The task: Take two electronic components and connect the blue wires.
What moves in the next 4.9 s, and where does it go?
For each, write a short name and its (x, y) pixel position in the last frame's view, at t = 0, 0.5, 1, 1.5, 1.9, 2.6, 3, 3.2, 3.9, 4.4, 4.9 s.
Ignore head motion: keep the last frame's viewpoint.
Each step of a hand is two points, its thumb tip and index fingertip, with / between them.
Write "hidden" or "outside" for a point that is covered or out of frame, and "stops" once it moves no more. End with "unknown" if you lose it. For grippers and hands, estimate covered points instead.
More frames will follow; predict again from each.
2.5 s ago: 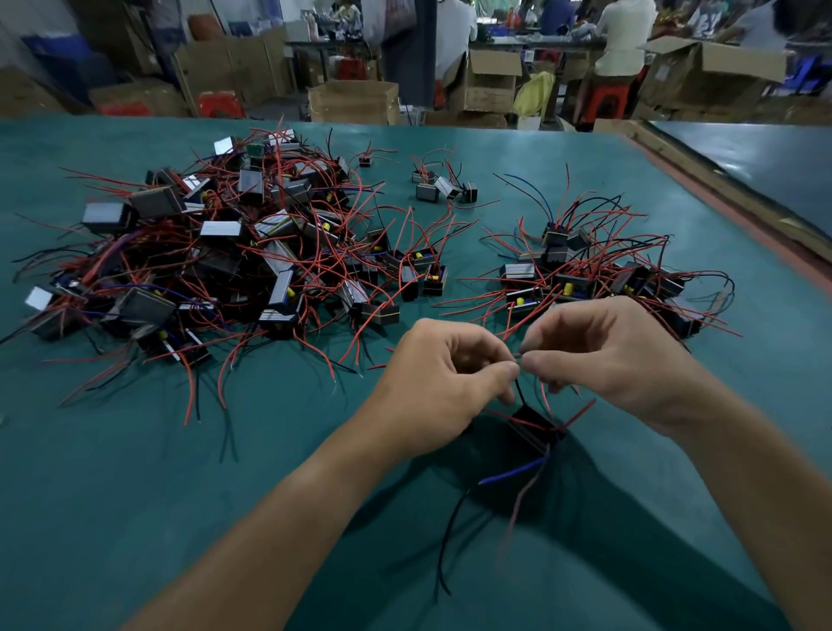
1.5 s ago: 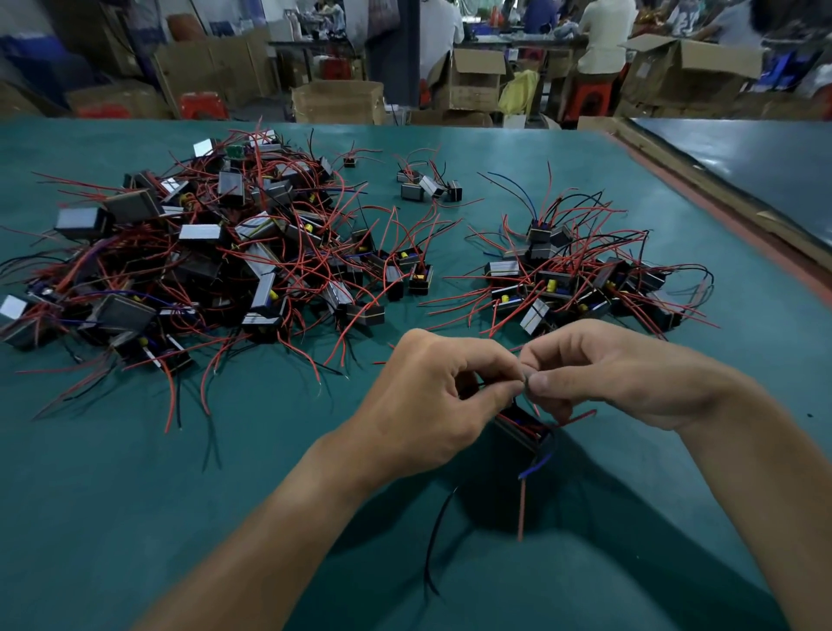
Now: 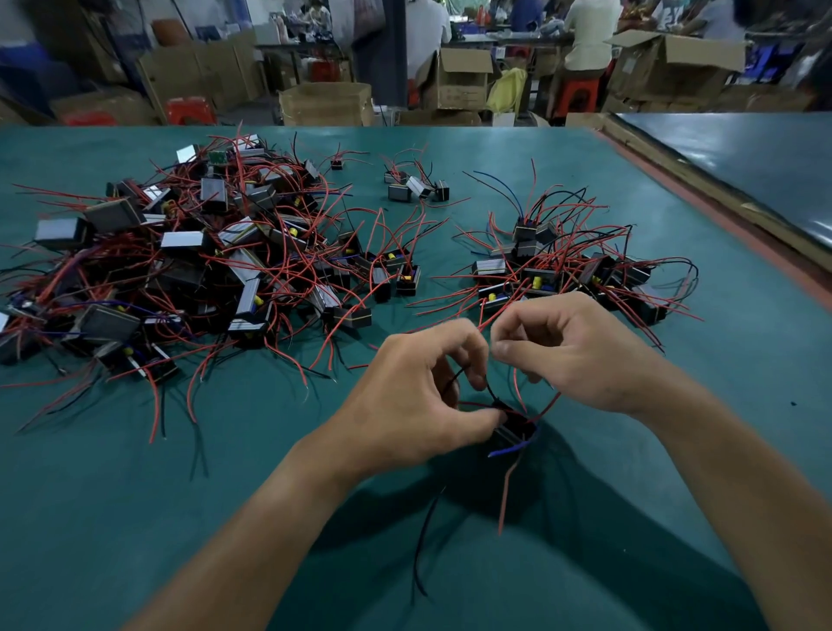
black component with blue and pink wires: (512, 427) (493, 416) (490, 414) (490, 413) (495, 410) (497, 412) (497, 414) (499, 413) (502, 413) stops
left hand: (498, 415)/(480, 378) (473, 364)/(470, 374) (481, 356)/(472, 368) (478, 348)/(481, 355) (489, 357)/(489, 355) (481, 353)/(473, 359) (486, 349)/(478, 366) (486, 351)/(482, 369) (485, 354)/(476, 370) (487, 359)/(483, 374) (482, 346)/(481, 368)
right hand: (487, 345)/(500, 362) (549, 376)/(554, 381) (522, 365)/(523, 359) (506, 390)/(488, 366) (503, 372)/(506, 373) (488, 360)/(502, 363) (486, 383)/(494, 371) (479, 383)/(489, 373) (480, 380)/(491, 382) (489, 382)/(495, 384) (486, 371)/(496, 382)

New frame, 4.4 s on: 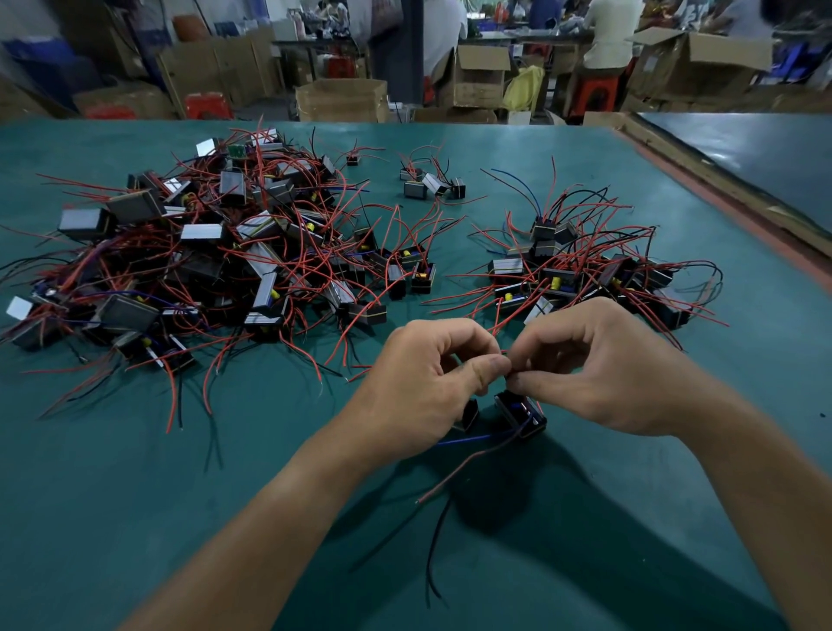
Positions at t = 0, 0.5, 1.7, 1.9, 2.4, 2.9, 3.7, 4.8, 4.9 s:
left hand: (504, 359)/(500, 374) (499, 345)/(498, 368) (482, 367)/(487, 370) (494, 360)/(489, 372) (500, 357)/(495, 380) (491, 349)/(493, 375) (518, 367)/(510, 376) (510, 370)/(508, 374) (510, 370)/(509, 372)
right hand: (504, 382)/(511, 385) (501, 372)/(512, 383) (515, 346)/(508, 349) (512, 350)/(513, 349) (504, 358)/(513, 359) (511, 352)/(510, 356) (506, 349)/(503, 350) (503, 356)/(504, 358) (503, 356)/(505, 359)

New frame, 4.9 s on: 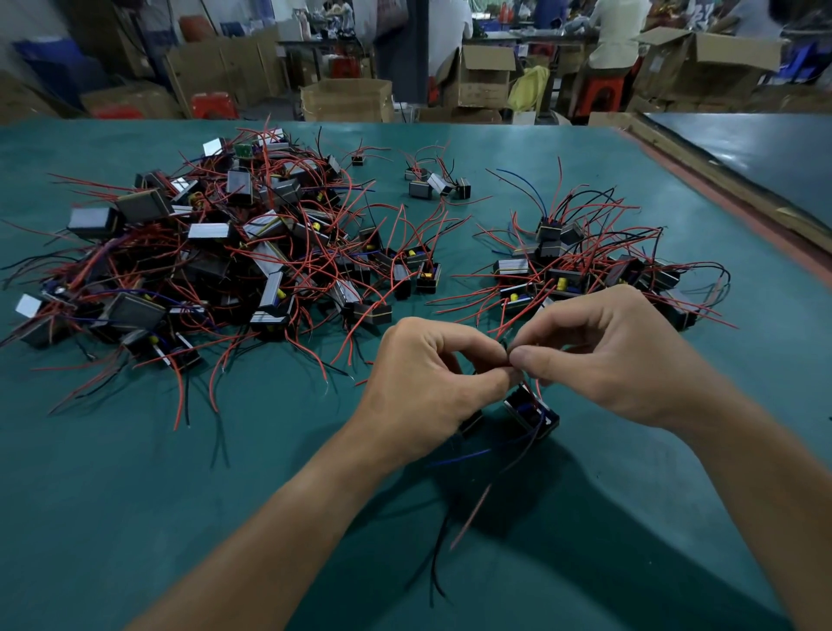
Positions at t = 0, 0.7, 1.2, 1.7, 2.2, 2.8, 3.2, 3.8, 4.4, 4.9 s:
black component with blue and pink wires: (532, 411) (535, 408) (535, 409) (537, 409) (532, 410) (545, 451) (552, 451) (549, 441) (546, 429) (545, 430)
small black component with silver side: (471, 422) (471, 424) (469, 424) (467, 425) (465, 426) (454, 441) (458, 443) (465, 430) (459, 429) (454, 428)
left hand: (517, 371)/(516, 373) (522, 371)/(516, 370) (525, 368)/(520, 375) (530, 369)/(525, 375) (514, 364)/(514, 367) (520, 388)/(519, 395) (522, 402)/(522, 404) (515, 365)/(517, 378) (515, 375)/(514, 379) (504, 373)/(508, 383)
right hand: (510, 357)/(513, 361) (508, 357)/(515, 373) (504, 354)/(520, 375) (513, 348)/(532, 376) (518, 353)/(522, 371) (526, 380)/(517, 363) (516, 393)/(532, 399) (506, 353)/(520, 371) (516, 366)/(516, 375) (510, 372)/(515, 375)

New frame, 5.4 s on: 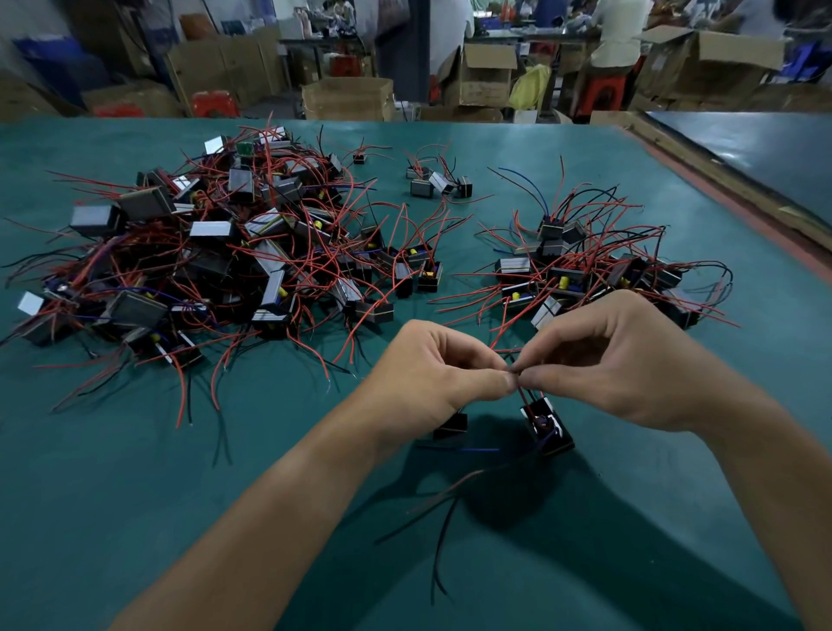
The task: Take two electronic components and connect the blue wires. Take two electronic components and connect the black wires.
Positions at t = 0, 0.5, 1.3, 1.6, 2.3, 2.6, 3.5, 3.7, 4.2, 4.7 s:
black component with blue and pink wires: (547, 427) (548, 426) (550, 429) (543, 428) (536, 423) (499, 403) (590, 306) (583, 311) (603, 331) (603, 331)
small black component with silver side: (451, 425) (455, 425) (453, 426) (446, 426) (459, 419) (460, 418) (646, 196) (649, 206) (657, 230) (665, 254)
black component with yellow part and red wires: (378, 310) (378, 310) (378, 310) (378, 310) (378, 310) (378, 310) hidden hidden (377, 307) (389, 326)
left hand: (515, 384)/(515, 388) (522, 378)/(516, 380) (518, 387)/(512, 390) (513, 377)/(508, 381) (508, 347)/(507, 362) (491, 338)/(493, 347) (432, 273)/(417, 270) (415, 310)/(413, 293) (362, 287)/(351, 272) (375, 309)/(384, 347)
right hand: (516, 378)/(512, 374) (520, 375)/(523, 382) (513, 369)/(521, 375) (513, 362)/(526, 382) (506, 366)/(532, 387) (484, 402)/(495, 403) (620, 253)/(610, 252) (607, 281)/(609, 255) (610, 262)/(616, 295) (529, 319)/(556, 351)

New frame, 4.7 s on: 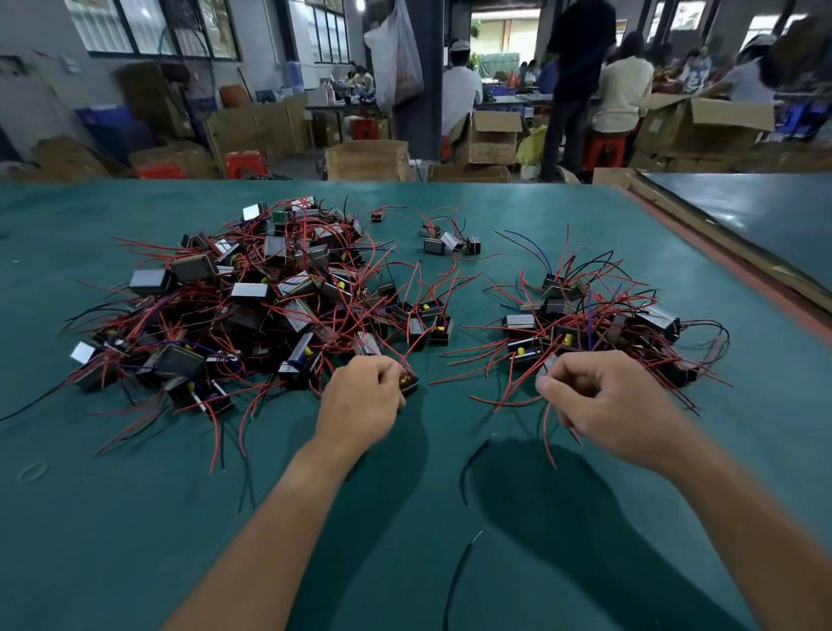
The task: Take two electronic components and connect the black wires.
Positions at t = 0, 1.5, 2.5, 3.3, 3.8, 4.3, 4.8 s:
black component with yellow part and red wires: (404, 381) (507, 441) (638, 374) (679, 353) (550, 471) stops
small black component with yellow part and black wires: hidden (456, 466) (440, 414) (439, 434) (444, 430) (448, 430) (453, 427)
left hand: (392, 364)/(399, 400) (479, 385)/(496, 378) (405, 400)/(420, 408) (419, 416)/(425, 409) (452, 413)/(457, 391) (446, 420)/(462, 403) (485, 433)/(482, 430)
right hand: (534, 379)/(559, 410) (484, 438)/(500, 443) (619, 333)/(611, 344) (667, 312)/(658, 311) (537, 434)/(513, 404) (536, 405)/(534, 397) (538, 390)/(541, 344)

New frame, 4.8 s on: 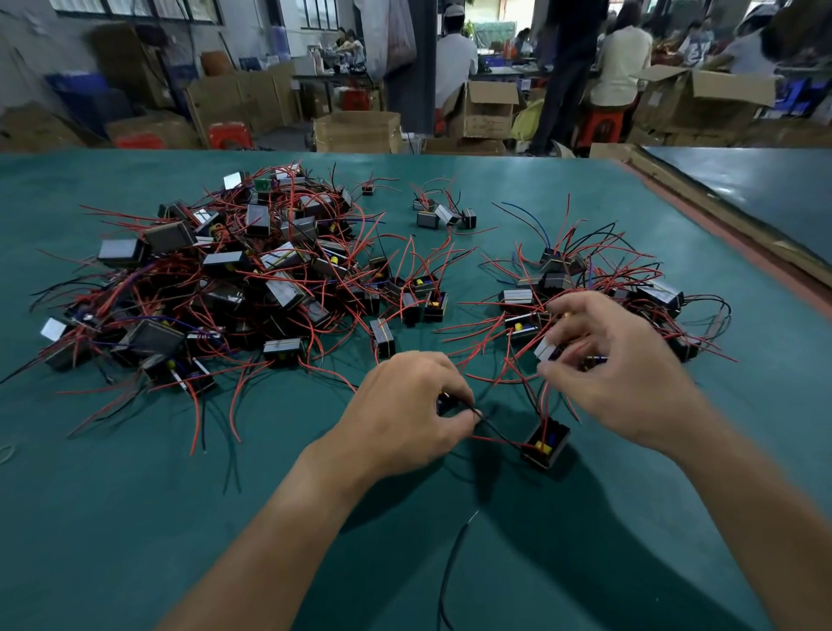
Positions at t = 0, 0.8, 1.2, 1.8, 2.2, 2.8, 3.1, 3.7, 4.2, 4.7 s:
black component with yellow part and red wires: (545, 444) (571, 471) (584, 462) (578, 436) (542, 423) (538, 471) stops
left hand: (481, 410)/(478, 406) (455, 372)/(470, 371) (434, 394)/(463, 403) (427, 402)/(431, 410) (460, 388)/(460, 401) (474, 386)/(478, 373) (475, 417)/(486, 406) (489, 402)/(477, 381) (465, 362)/(496, 355) (481, 370)/(492, 364)
right hand: (537, 365)/(542, 317) (525, 364)/(517, 364) (532, 365)/(537, 386) (535, 347)/(552, 376) (525, 371)/(538, 404) (515, 402)/(506, 409) (511, 407)/(506, 412) (488, 419)/(511, 438) (494, 401)/(524, 424) (488, 386)/(506, 421)

